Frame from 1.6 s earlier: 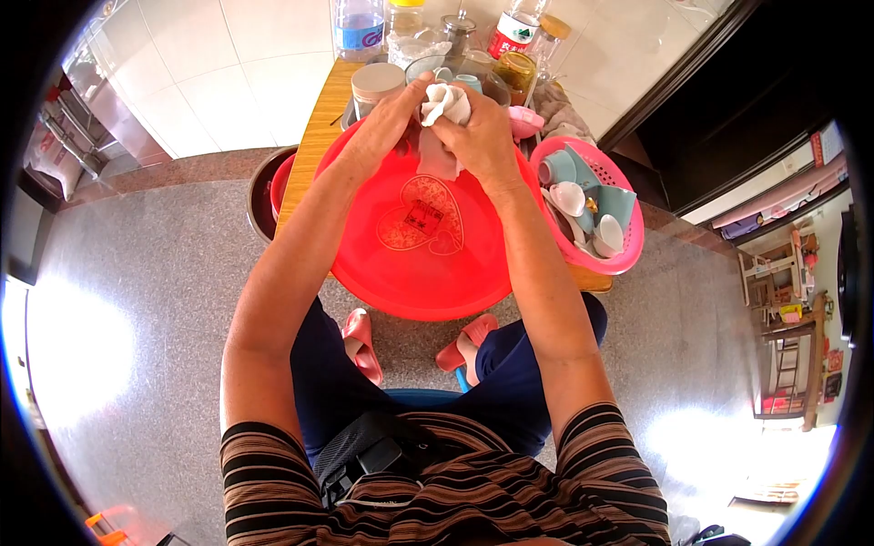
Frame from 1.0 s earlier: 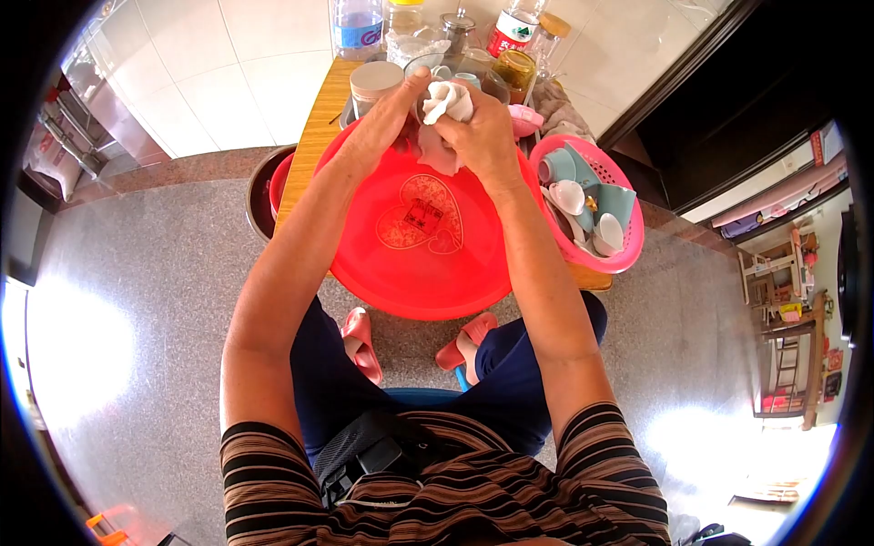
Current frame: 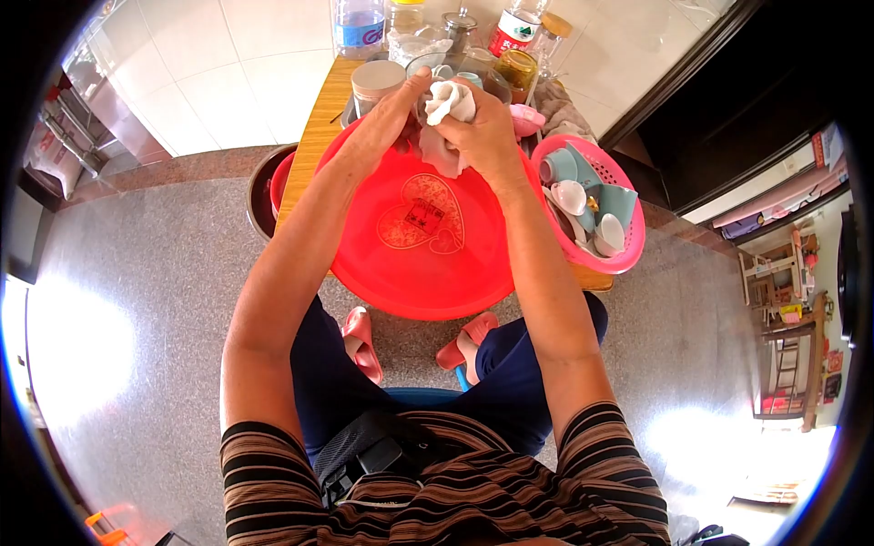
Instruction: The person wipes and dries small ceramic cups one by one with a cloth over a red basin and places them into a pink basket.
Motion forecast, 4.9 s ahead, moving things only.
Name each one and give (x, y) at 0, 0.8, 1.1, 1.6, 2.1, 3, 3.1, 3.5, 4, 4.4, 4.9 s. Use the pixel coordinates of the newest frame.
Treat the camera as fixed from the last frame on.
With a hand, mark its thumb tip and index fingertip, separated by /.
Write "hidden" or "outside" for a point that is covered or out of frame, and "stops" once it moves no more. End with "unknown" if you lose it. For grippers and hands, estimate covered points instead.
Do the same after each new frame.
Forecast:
right hand: (429, 113)/(432, 94) (426, 111)/(440, 87) (428, 116)/(432, 92) (433, 116)/(435, 99) (431, 114)/(437, 90) (431, 115)/(439, 90) (441, 104)/(454, 81) (436, 112)/(446, 90) (429, 115)/(439, 91) (427, 116)/(438, 94) (426, 120)/(436, 97)

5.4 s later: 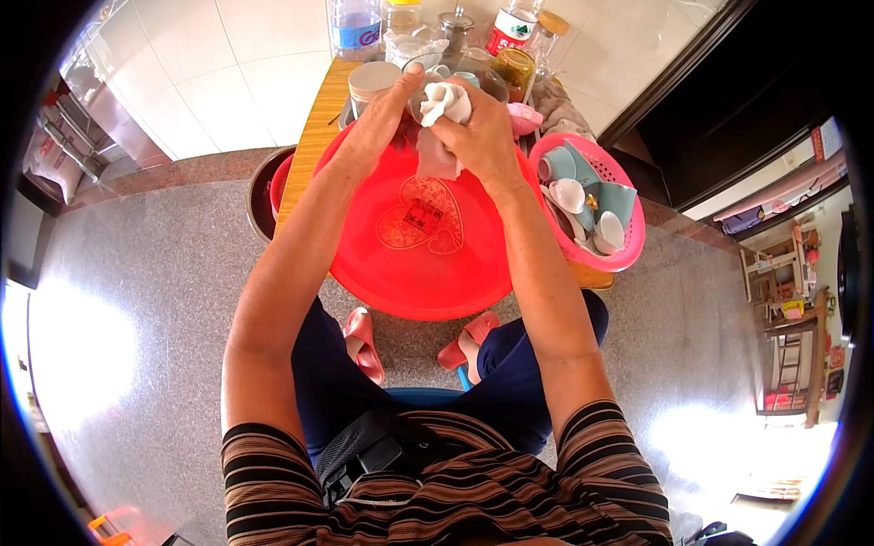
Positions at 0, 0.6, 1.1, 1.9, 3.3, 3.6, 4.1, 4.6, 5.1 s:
white cloth: (444, 113) (454, 106) (449, 109) (443, 116) (452, 110) (450, 113) (440, 112) (628, 144) (726, 225)
small white ceramic cup: (417, 102) (424, 101) (424, 107) hidden (424, 101) (421, 106) (416, 94) (453, 109) (587, 193)
left hand: (412, 64)/(429, 109) (424, 70)/(429, 113) (427, 71)/(429, 115) (421, 72)/(432, 111) (420, 68)/(433, 110) (416, 66)/(436, 101) (413, 68)/(425, 108) (460, 83)/(449, 123) (611, 194)/(601, 161)
right hand: (428, 116)/(434, 98) (443, 105)/(450, 85) (427, 111)/(440, 90) (421, 120)/(432, 98) (434, 108)/(441, 91) (431, 119)/(433, 93) (426, 120)/(436, 96) (634, 132)/(639, 111) (754, 223)/(753, 209)

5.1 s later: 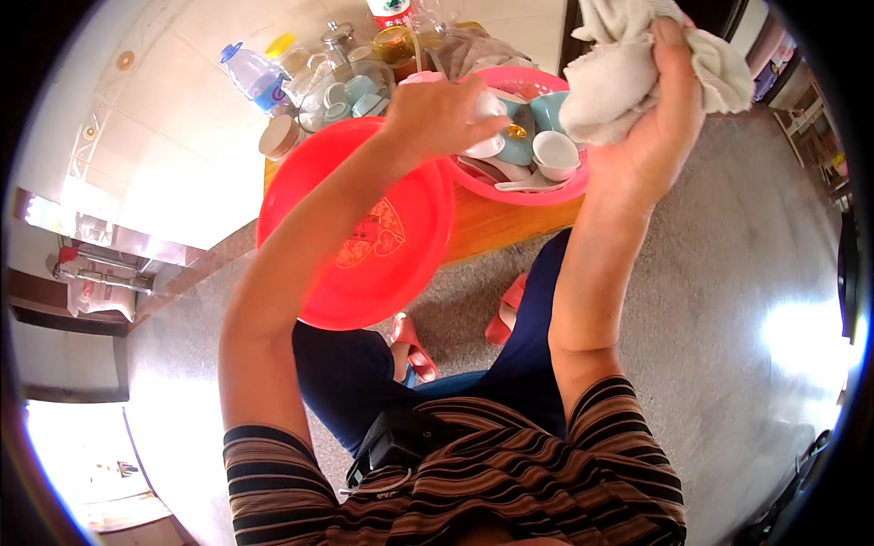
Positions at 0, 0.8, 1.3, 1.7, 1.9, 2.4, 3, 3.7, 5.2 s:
white cloth: (632, 68) (568, 65) (535, 62) (488, 71) (454, 81) (373, 147) (361, 119) (326, 139) (317, 141)
light blue ceramic teacup: hidden hidden (339, 100) (333, 90) (365, 102) (360, 126) (314, 131) (306, 146) (298, 157)
left hand: (504, 118)/(480, 89) (355, 94)/(349, 87) (349, 121)/(331, 105) (329, 90)/(334, 89) (329, 96)/(363, 96) (334, 103)/(379, 121) (294, 111)/(321, 119) (289, 117)/(317, 132) (284, 125)/(313, 144)
right hand: (671, 35)/(662, 18) (587, 31)/(586, 12) (545, 30)/(550, 15) (481, 45)/(487, 30) (437, 69)/(442, 46) (376, 151)/(374, 130) (339, 129)/(341, 110) (305, 140)/(309, 133) (304, 156)/(298, 139)

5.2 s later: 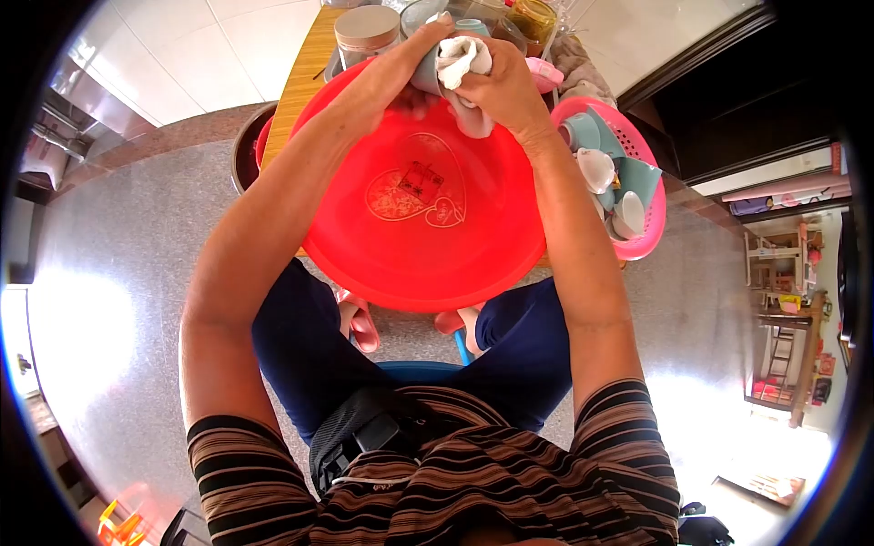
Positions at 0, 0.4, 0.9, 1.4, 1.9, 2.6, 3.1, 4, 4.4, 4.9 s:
white cloth: (464, 71) (511, 49) (504, 51) (444, 69) (479, 83) (493, 67) (449, 65) (447, 70) (466, 61) (503, 77)
light blue ceramic teacup: (429, 71) (455, 107) (449, 83) (423, 80) (429, 75) (435, 124) (415, 79) (417, 82) (430, 71) (452, 61)
left hand: (449, 25)/(452, 68) (463, 129)/(463, 91) (463, 106)/(461, 71) (438, 25)/(442, 65) (440, 34)/(446, 65) (461, 94)/(441, 110) (421, 32)/(424, 72) (432, 31)/(440, 64) (437, 22)/(448, 53) (441, 14)/(444, 48)
right hand: (439, 76)/(434, 51) (521, 30)/(519, 26) (507, 29)/(502, 23) (429, 82)/(436, 59) (470, 52)/(457, 48) (481, 35)/(473, 39) (432, 80)/(436, 64) (428, 73)/(427, 52) (438, 54)/(449, 45) (480, 37)/(475, 30)

